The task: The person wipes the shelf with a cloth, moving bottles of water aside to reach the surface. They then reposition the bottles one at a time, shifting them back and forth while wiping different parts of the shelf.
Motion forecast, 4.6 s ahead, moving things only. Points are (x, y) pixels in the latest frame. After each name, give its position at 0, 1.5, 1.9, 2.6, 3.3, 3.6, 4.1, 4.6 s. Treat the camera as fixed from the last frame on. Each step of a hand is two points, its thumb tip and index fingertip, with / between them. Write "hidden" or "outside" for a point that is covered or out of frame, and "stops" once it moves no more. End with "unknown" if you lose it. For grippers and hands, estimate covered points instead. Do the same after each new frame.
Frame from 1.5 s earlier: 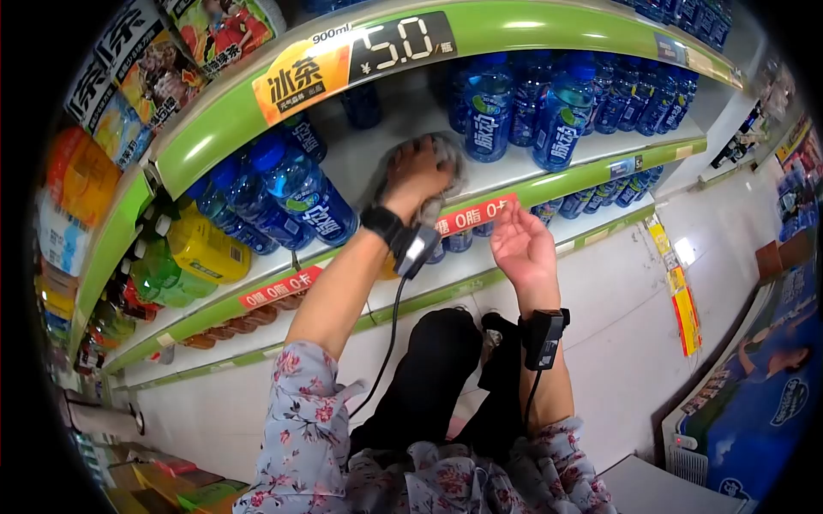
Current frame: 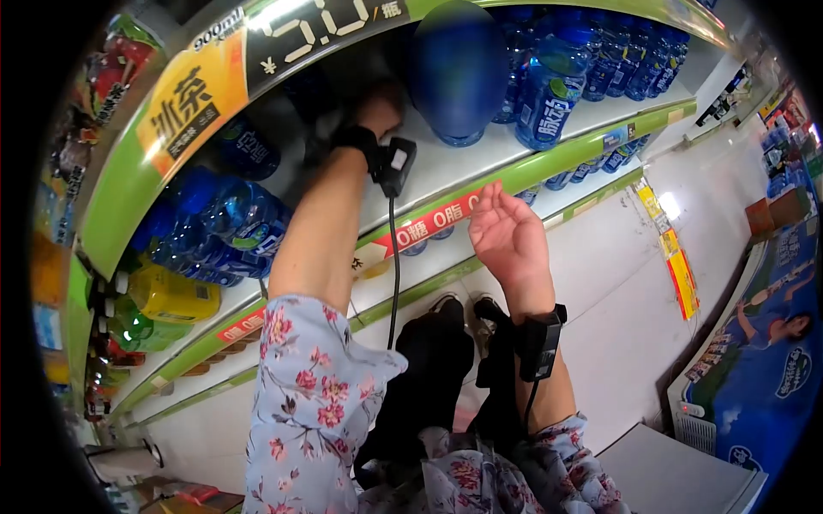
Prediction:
gray cloth: (373, 103) (508, 182) (630, 199) (597, 119) stops
bunch of three blue bottles: (212, 238) (212, 238) (212, 238) (212, 238) (212, 238) (215, 234) (233, 226) (289, 184)
left hand: (397, 105)/(398, 91) (514, 175)/(527, 161) (628, 246)/(644, 176) (369, 306)/(375, 286) (221, 301)/(179, 292) (219, 279)/(178, 273) (215, 259)/(191, 252) (261, 232)/(232, 212)
right hand: (504, 195)/(497, 185) (538, 202)/(499, 197) (643, 215)/(624, 188) (586, 114)/(585, 103) (288, 282)/(302, 201) (261, 285)/(278, 205) (275, 256)/(289, 200) (322, 207)/(335, 155)

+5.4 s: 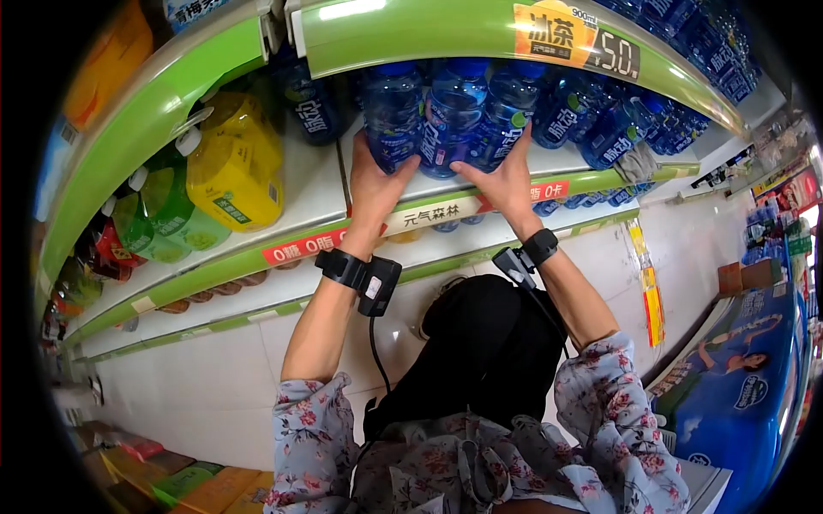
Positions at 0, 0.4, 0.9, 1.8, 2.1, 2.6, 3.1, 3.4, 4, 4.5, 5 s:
blue drink bottle: (309, 103) (309, 103) (309, 103) (309, 103) (309, 103) (309, 103) (309, 103) (309, 103) (309, 103) (284, 124) (267, 125)
left hand: (417, 159)/(376, 128) (419, 161)/(384, 128) (410, 164)/(374, 131) (403, 162)/(375, 133) (407, 161)/(375, 136) (417, 162)/(376, 132) (418, 164)/(374, 129) (426, 163)/(373, 119) (356, 124)/(360, 109) (369, 87)/(373, 80) (358, 78)/(365, 74)
right hand: (458, 168)/(532, 120) (465, 165)/(526, 119) (477, 170)/(549, 129) (489, 167)/(538, 128) (492, 167)/(534, 131) (480, 161)/(510, 127) (478, 164)/(505, 127) (473, 156)/(503, 117) (481, 153)/(513, 112) (488, 157)/(519, 115) (494, 151)/(521, 112)

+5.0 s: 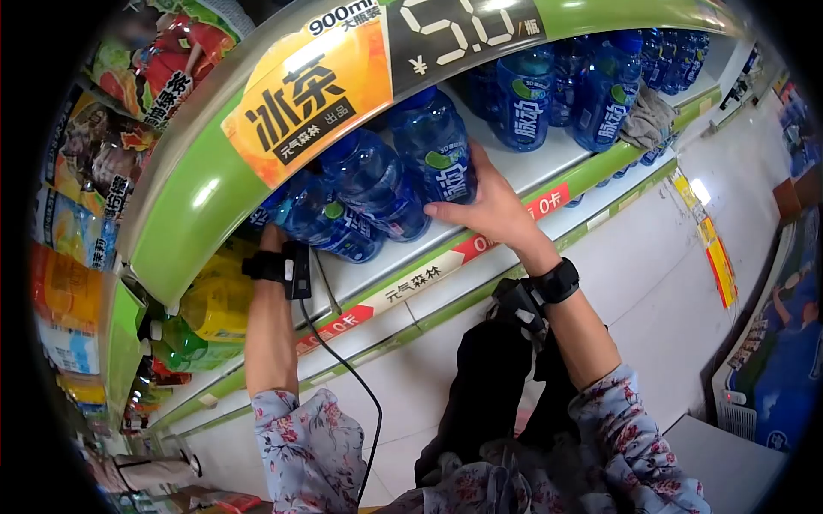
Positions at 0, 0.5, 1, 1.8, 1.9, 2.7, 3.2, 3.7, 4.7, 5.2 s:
left hand: (284, 176)/(296, 161) (284, 173)/(297, 160) (288, 168)/(304, 155) (272, 229)/(238, 222) (271, 215)/(239, 203) unknown
right hand: (430, 210)/(458, 135) (431, 209)/(456, 135) (426, 205)/(442, 147) stops

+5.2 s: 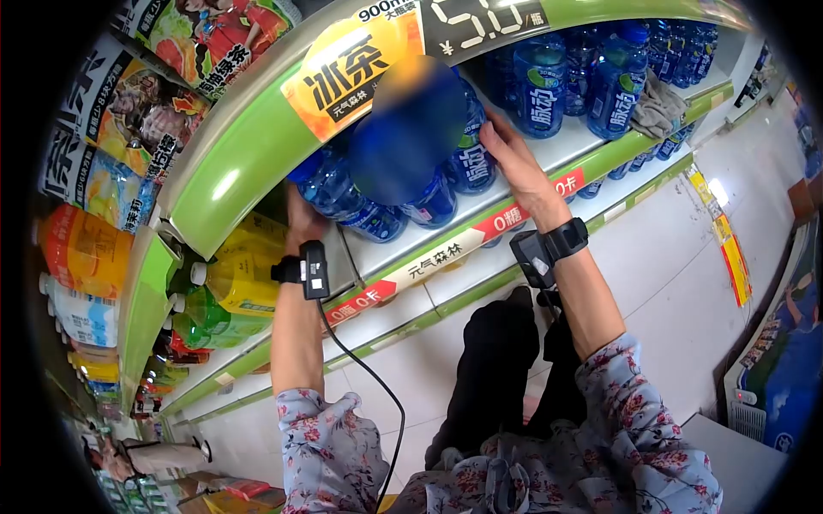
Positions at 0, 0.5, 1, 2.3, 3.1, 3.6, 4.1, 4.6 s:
blue bottle with lime label: (540, 85) (540, 85) (540, 85) (540, 85) (540, 85) (540, 85) (541, 82) (599, 115)
left hand: (299, 163)/(321, 150) (314, 165)/(333, 153) (387, 229)/(346, 203) (394, 229)/(346, 204) (354, 199)/(344, 176) (319, 192)/(337, 173) (302, 193)/(327, 167) (299, 207)/(314, 189)
right hand: (481, 126)/(476, 111) (442, 189)/(494, 107) (431, 219)/(501, 129) (432, 207)/(483, 129) (458, 83)/(429, 99) (480, 91)/(456, 97) (519, 108)/(561, 78) (559, 152)/(582, 121)

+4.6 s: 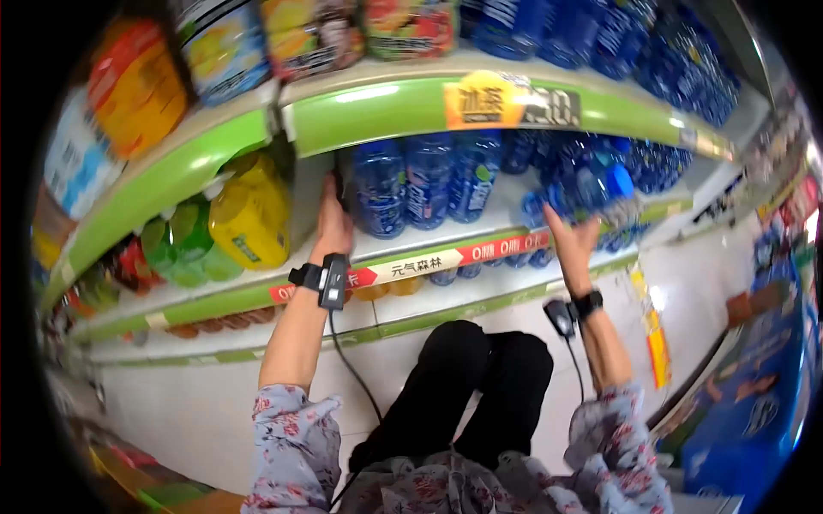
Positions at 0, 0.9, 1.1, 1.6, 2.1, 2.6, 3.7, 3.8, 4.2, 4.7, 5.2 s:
blue bottle with lime label: (579, 193) (314, 196) (314, 163) hidden hidden hidden hidden hidden hidden hidden hidden
blue bottle with lime label: (596, 177) (596, 177) (596, 177) (596, 177) (596, 177) (596, 177) (596, 177) (596, 177) (601, 180) (481, 260) (315, 206)
left hand: (326, 177)/(339, 170) (326, 233)/(294, 210) (328, 184)/(302, 170) unknown
right hand: (546, 208)/(568, 193) (375, 280)/(387, 221) (521, 233)/(531, 204) (618, 221)/(627, 212) (528, 166)/(510, 165) (490, 125)/(462, 131) (561, 179)/(563, 173) (600, 189)/(619, 187) (587, 187)/(604, 183) (438, 321)/(467, 256) (359, 263)/(372, 229)

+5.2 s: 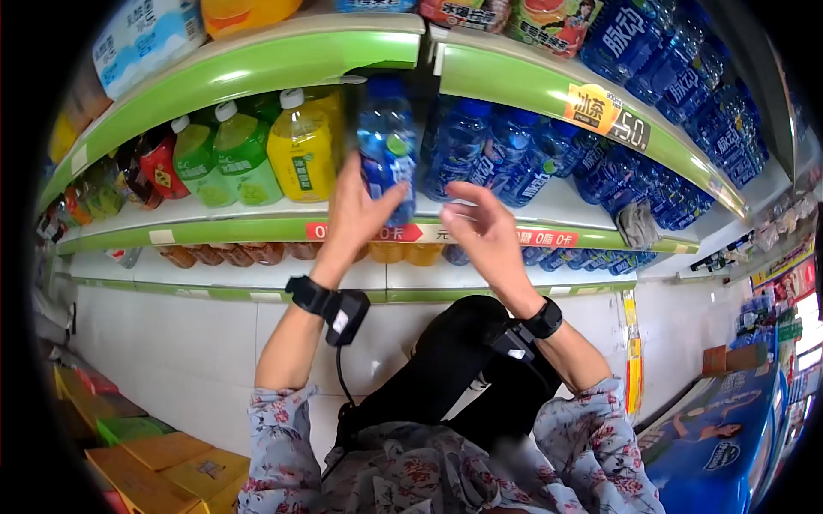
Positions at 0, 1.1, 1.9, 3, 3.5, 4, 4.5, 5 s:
blue bottle with pink-marked label: (607, 176) (607, 176) (607, 176) (618, 185) (524, 235) (397, 161) (409, 97) (427, 107)
left hand: (403, 186)/(376, 156) (419, 94)/(417, 84) (417, 97)/(419, 95) (408, 181)/(404, 160) (485, 295)/(474, 218) (399, 202)/(374, 168) (409, 115)/(399, 90) (417, 94)/(416, 93)
right hand: (443, 213)/(456, 185) (576, 198)/(572, 191) (577, 198)/(573, 191) (604, 184)/(622, 186) (493, 268)/(527, 224) (404, 220)/(433, 171) (541, 209)/(559, 191) (529, 209)/(550, 180)

